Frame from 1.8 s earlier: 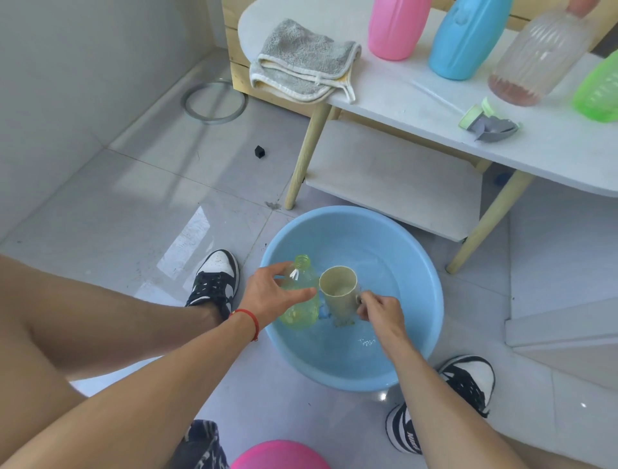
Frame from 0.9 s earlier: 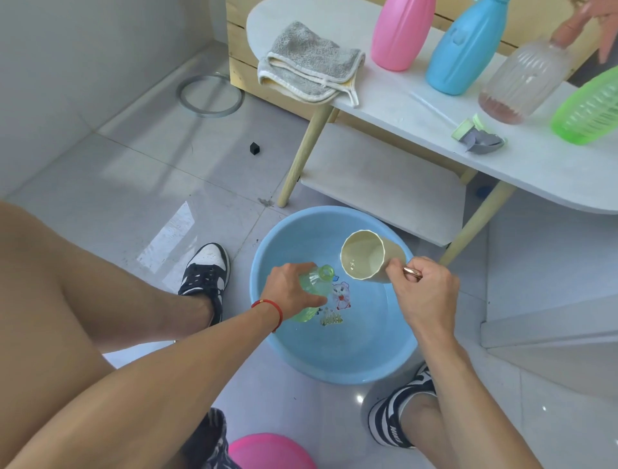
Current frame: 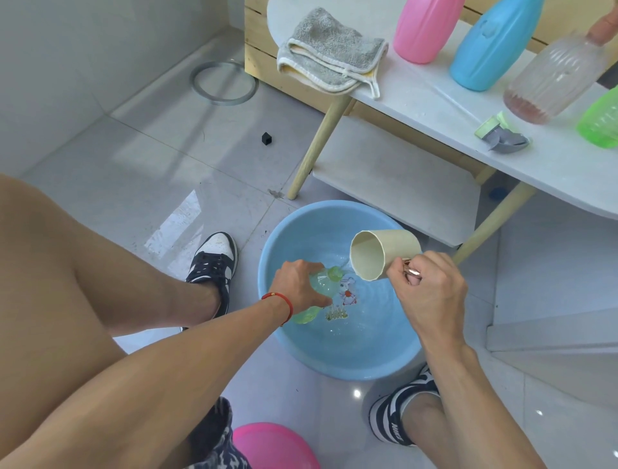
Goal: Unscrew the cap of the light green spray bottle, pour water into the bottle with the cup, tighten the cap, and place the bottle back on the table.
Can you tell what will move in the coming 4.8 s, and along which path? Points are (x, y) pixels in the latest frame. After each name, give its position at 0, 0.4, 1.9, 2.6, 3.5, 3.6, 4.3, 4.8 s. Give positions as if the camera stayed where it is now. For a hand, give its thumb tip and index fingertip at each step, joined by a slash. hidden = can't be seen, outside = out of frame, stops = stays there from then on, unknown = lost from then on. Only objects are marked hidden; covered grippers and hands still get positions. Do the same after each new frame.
light green translucent spray bottle: (319, 292) (319, 293) (311, 302) (301, 291) (317, 286) (317, 286) (317, 292) (317, 293)
cream cup with metal ring handle: (382, 254) (387, 250) (387, 291) (344, 276) (374, 252) (373, 251) (377, 247) (377, 245)
left hand: (332, 300)/(320, 265) (333, 301)/(322, 267) (324, 287)/(313, 283) (323, 280)/(310, 256) (333, 295)/(322, 261) (333, 295)/(321, 261) (334, 299)/(321, 265) (335, 302)/(321, 268)
right hand: (406, 258)/(415, 283) (409, 255)/(416, 281) (388, 320)/(383, 332) (368, 283)/(364, 302) (399, 257)/(421, 283) (398, 257)/(418, 282) (399, 250)/(413, 275) (400, 248)/(408, 270)

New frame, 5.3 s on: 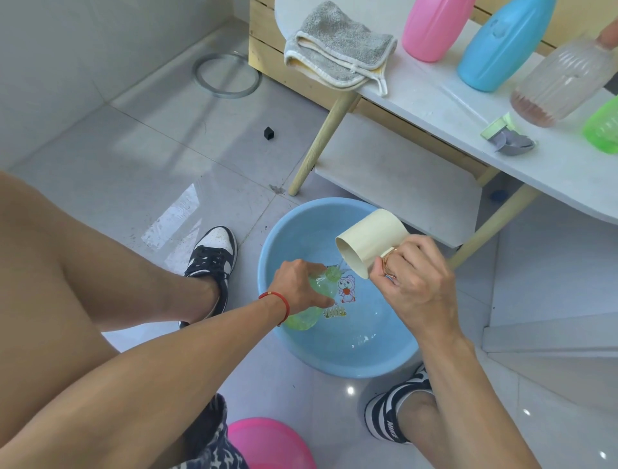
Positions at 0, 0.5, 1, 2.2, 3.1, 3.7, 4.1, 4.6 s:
light green translucent spray bottle: (316, 294) (308, 298) (300, 293) (318, 285) (317, 288) stops
cream cup with metal ring handle: (372, 242) (383, 293) (339, 280) (379, 250) (376, 249) (382, 243) (382, 240) (375, 238)
left hand: (335, 302)/(322, 267) (329, 295)/(313, 270) (320, 283)/(306, 257) (333, 292)/(324, 260) (333, 294)/(321, 259) stops
right hand: (395, 249)/(401, 274) (394, 290)/(394, 308) (342, 299)/(341, 314) (408, 254)/(431, 282) (396, 254)/(414, 276) (404, 247)/(413, 270) (404, 244)/(413, 266) (399, 245)/(407, 267)

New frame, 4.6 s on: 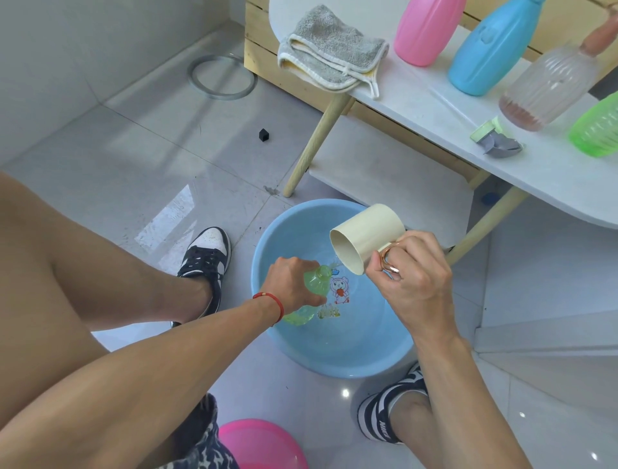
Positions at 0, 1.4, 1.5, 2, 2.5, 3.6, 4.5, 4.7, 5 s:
light green translucent spray bottle: (310, 291) (297, 290) (298, 289) (307, 286) (307, 282) (308, 288) (319, 291) (326, 283) (353, 260)
cream cup with metal ring handle: (367, 238) (340, 276) (348, 270) (371, 243) (360, 246) (364, 243) (411, 226) (437, 221) (495, 211)
left hand: (327, 298)/(314, 262) (314, 292)/(304, 262) (315, 292)/(303, 261) (323, 291)/(311, 256) (324, 291)/(312, 253) (325, 294)/(313, 257) (343, 285)/(324, 258) (347, 275)/(332, 261) (375, 250)/(346, 237)
right hand: (390, 245)/(398, 266) (358, 288)/(359, 303) (367, 285)/(370, 299) (397, 252)/(415, 279) (381, 252)/(402, 277) (386, 249)/(397, 272) (426, 245)/(428, 262) (443, 236)/(454, 250) (520, 209)/(532, 241)

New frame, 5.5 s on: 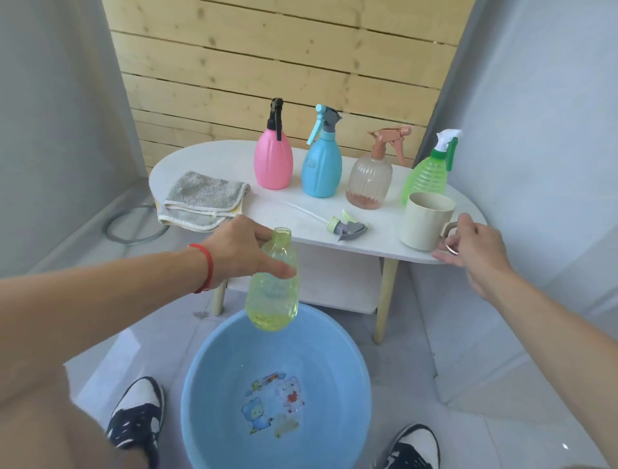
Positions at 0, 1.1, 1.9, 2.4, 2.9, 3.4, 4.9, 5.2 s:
light green translucent spray bottle: (274, 286) (254, 280) (243, 294) (271, 299) (269, 291) (267, 293) (268, 250) (247, 208)
gray and pale green spray cap with tube: (347, 227) (366, 220) (366, 210) (293, 235) (285, 230) (280, 225) (295, 174) (254, 109)
left hand: (296, 270)/(268, 260) (272, 266)/(247, 258) (266, 286)/(254, 270) (295, 292)/(276, 272) (294, 282)/(281, 257) (287, 285)/(262, 257) (291, 247)/(284, 219) (270, 189)/(248, 184)
right hand: (462, 218)/(449, 236) (360, 221)/(353, 208) (367, 212)/(347, 204) (288, 243)/(289, 240) (284, 250)/(283, 239) (267, 239)/(303, 236) (277, 199)/(298, 197) (278, 109)/(286, 119)

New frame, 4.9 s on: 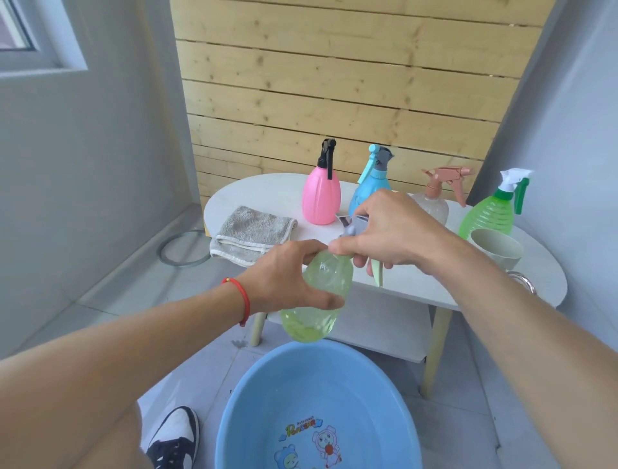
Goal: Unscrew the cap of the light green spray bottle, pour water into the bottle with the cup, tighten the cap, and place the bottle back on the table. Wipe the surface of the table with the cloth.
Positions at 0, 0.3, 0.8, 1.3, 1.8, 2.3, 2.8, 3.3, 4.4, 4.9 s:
light green translucent spray bottle: (318, 297) (298, 252) (270, 171) (274, 181) stops
cream cup with metal ring handle: (494, 251) (494, 251) (494, 251) (494, 251) (494, 251) (494, 251) (557, 262) outside (597, 246) (536, 244)
gray and pale green spray cap with tube: (355, 227) (316, 158) (275, 99) (279, 123) stops
gray folded cloth: (252, 235) (252, 235) (252, 235) (252, 235) (263, 236) (329, 250) (417, 277) (512, 282) (478, 284) (472, 298)
left hand: (343, 297)/(335, 265) (323, 236)/(301, 228) (288, 151)/(265, 138) (290, 167)/(265, 155) (299, 239)/(292, 230) (361, 249)/(349, 245) (462, 273)/(448, 268) (544, 307)/(541, 289) (521, 296)/(503, 291) (484, 317)/(487, 289)
right hand: (332, 248)/(354, 246) (339, 160)/(345, 167) (277, 237)/(279, 222) (265, 275)/(274, 260) (350, 254)/(347, 255) (511, 276)/(526, 257) (609, 288)/(602, 314) outside outside (575, 260)/(572, 283)

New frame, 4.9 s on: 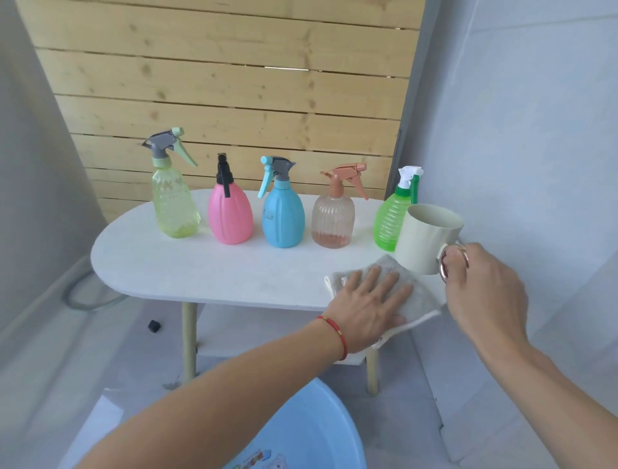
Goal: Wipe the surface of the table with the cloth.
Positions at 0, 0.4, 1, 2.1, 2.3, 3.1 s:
cream cup with metal ring handle: (428, 239) (337, 241) (318, 242) (449, 243) (433, 256) (404, 258)
gray folded cloth: (384, 299) (240, 279) (155, 269) (402, 289) (367, 295) (195, 259)
left hand: (399, 316)/(399, 286) (247, 287)/(256, 266) (191, 275)/(191, 250) (426, 303)/(436, 288) (362, 306)/(397, 300) (216, 253)/(215, 249)
right hand: (459, 251)/(460, 274) (361, 249)/(367, 270) (344, 246)/(348, 263) (484, 254)/(479, 269) (465, 264)/(463, 281) (438, 264)/(448, 247)

